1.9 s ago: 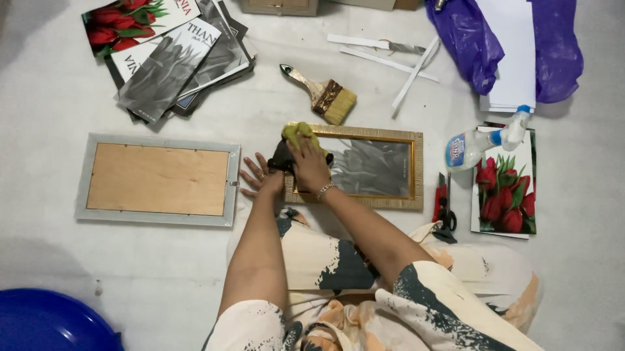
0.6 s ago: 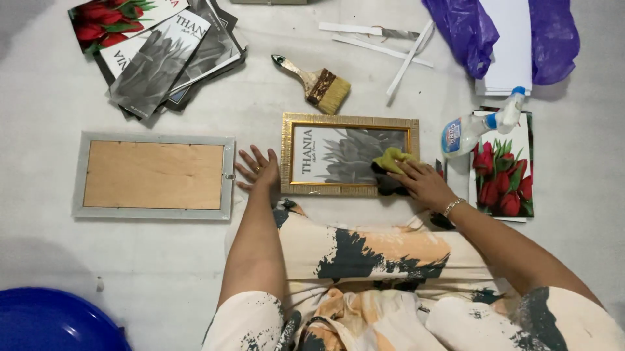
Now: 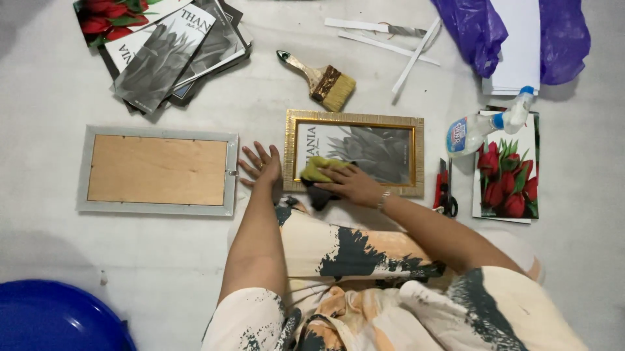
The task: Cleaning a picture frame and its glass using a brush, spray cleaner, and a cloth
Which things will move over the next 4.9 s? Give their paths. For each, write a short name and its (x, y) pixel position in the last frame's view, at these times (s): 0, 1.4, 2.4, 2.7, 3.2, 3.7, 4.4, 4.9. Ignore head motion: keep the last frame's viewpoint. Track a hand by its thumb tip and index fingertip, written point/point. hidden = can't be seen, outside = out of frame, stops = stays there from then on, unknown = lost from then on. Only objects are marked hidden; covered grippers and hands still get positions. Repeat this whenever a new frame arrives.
yellow-green and black cleaning cloth: (320, 178) (359, 152) (328, 127) (292, 125) (402, 126) (395, 151) (373, 162) (338, 182)
right hand: (332, 190)/(316, 184) (362, 170)/(347, 150) (322, 142)/(318, 116) (303, 144)/(287, 125) (399, 144)/(399, 121) (396, 164)/(390, 143) (378, 174)/(363, 158) (348, 192)/(330, 178)

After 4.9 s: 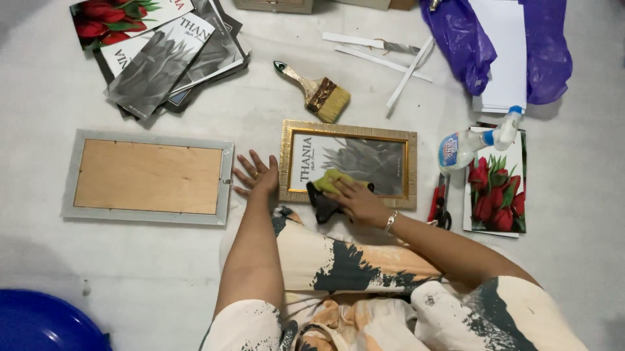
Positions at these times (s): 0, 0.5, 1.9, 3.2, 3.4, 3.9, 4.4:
yellow-green and black cleaning cloth: (333, 192) (321, 140) (292, 130) (392, 172) (366, 172) (338, 181) (338, 186)
right hand: (342, 202)/(325, 188) (321, 158)/(312, 135) (297, 141)/(288, 121) (397, 188)/(386, 167) (370, 190)/(356, 170) (347, 196)/(332, 184) (348, 199)/(333, 190)

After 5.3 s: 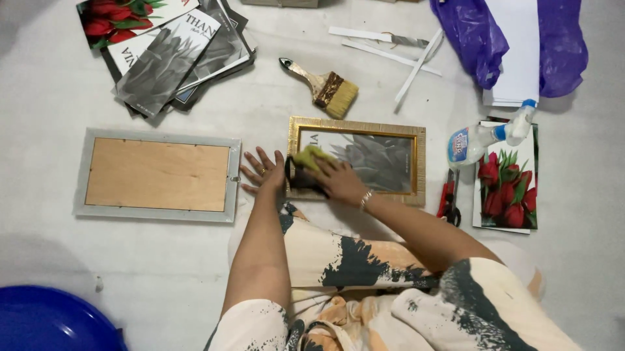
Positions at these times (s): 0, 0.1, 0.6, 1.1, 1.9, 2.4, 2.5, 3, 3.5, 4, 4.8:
yellow-green and black cleaning cloth: (308, 168) (320, 192) (349, 148) (387, 130) (412, 127) (416, 205) (409, 184) (394, 164) (407, 136) (297, 137) (320, 146)
left hand: (278, 151)/(257, 150) (280, 151)/(257, 151) (290, 155)/(256, 148) (291, 155)/(256, 148) (287, 151)/(257, 147) (289, 150)/(256, 147) (290, 150)/(257, 146) (289, 153)/(257, 147) (292, 152)/(259, 147) (279, 149)/(258, 149) (278, 149)/(258, 149)
right hand: (322, 183)/(306, 167) (333, 202)/(317, 192) (360, 165)/(349, 146) (390, 148)/(386, 123) (408, 139)/(417, 118) (430, 202)/(415, 184) (432, 182)/(419, 169) (386, 192)/(379, 169) (387, 146)/(396, 124) (292, 160)/(284, 136) (309, 168)/(309, 145)

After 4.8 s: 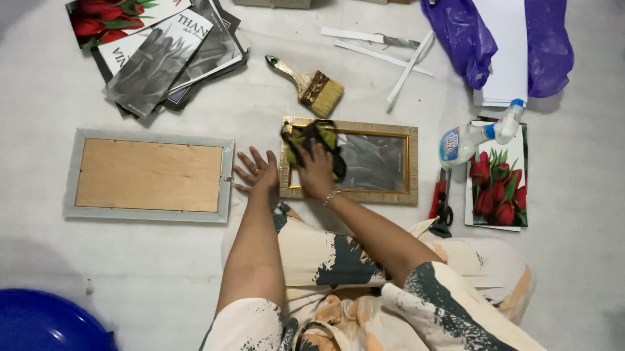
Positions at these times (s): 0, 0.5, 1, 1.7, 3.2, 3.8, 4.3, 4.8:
yellow-green and black cleaning cloth: (312, 147) (396, 173) (298, 174) (372, 160) (314, 132) (392, 161) (338, 167) (328, 171)
left hand: (270, 150)/(250, 150) (268, 147)/(249, 148) (267, 147)/(248, 147) (272, 146)/(252, 147) (272, 148)/(251, 148) (266, 147)/(260, 145) (282, 152)/(286, 158) (357, 188)/(352, 164)
right hand: (301, 169)/(301, 146) (400, 196)/(392, 182) (296, 197)/(288, 182) (367, 185)/(359, 171) (317, 158)/(307, 139) (366, 171)/(380, 155) (338, 185)/(337, 159) (388, 192)/(387, 183)

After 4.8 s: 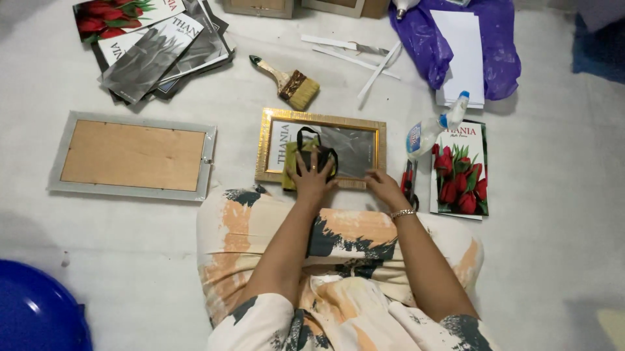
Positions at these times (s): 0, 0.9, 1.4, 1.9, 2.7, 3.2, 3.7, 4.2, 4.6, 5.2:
yellow-green and black cleaning cloth: (309, 162) (293, 147) (328, 171) (347, 137) (366, 169) (377, 134) (312, 127) (329, 146) (372, 165) (306, 166)
left hand: (335, 177)/(331, 156) (296, 163)/(300, 152) (327, 193)/(337, 179) (351, 157)/(353, 141) (370, 197)/(380, 179) (389, 148)/(390, 138) (317, 137)/(320, 128) (336, 161)/(342, 142) (376, 183)/(385, 159) (311, 179)/(323, 166)
right hand: (363, 181)/(363, 174) (364, 170)/(361, 167) (365, 165)/(361, 162) (378, 156)/(374, 154) (394, 153)/(391, 148) (401, 154)/(398, 149) (397, 154)/(394, 149) stops

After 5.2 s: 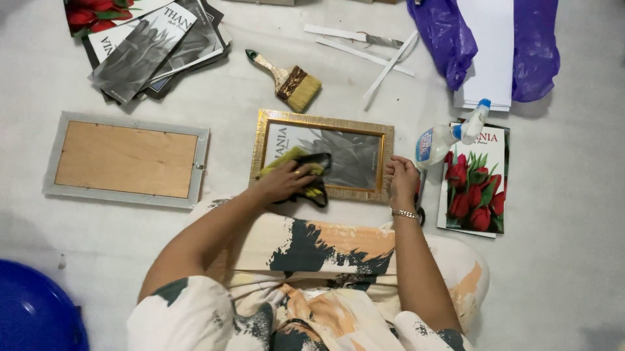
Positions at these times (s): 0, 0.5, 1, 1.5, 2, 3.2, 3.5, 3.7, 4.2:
yellow-green and black cleaning cloth: (298, 175) (352, 185) (283, 145) (289, 176) (330, 135) (375, 155) (381, 147) (367, 184) (253, 141)
left hand: (304, 189)/(316, 176) (356, 196)/(365, 188) (276, 151)/(286, 141) (301, 189)/(310, 174) (339, 144)/(351, 129) (377, 165)/(385, 161) (386, 157)/(392, 150) (375, 196)/(381, 188) (254, 145)/(263, 132)

